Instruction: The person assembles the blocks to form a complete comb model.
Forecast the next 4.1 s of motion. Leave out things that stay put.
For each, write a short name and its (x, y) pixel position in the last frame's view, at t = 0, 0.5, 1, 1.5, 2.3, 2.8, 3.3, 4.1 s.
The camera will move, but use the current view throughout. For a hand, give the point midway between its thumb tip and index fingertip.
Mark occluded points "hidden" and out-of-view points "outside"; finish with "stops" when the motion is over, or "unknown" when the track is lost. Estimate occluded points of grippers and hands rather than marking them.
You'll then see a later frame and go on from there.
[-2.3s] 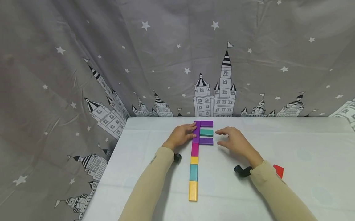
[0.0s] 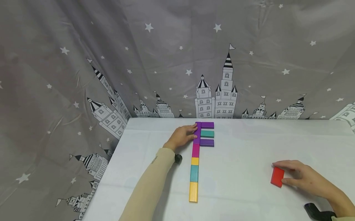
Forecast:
red rectangular block: (277, 177) (275, 176) (274, 175) (274, 175) (264, 167) (250, 164) (237, 159) (222, 155)
right hand: (268, 174) (267, 174) (267, 174) (271, 175) (262, 169) (249, 166) (235, 160) (219, 156)

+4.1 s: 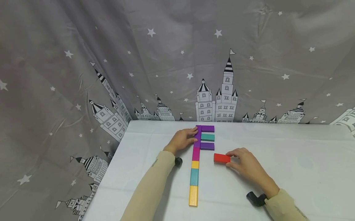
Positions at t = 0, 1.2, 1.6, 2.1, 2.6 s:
red rectangular block: (222, 158) (209, 157) stops
right hand: (220, 159) (206, 157) (205, 158) stops

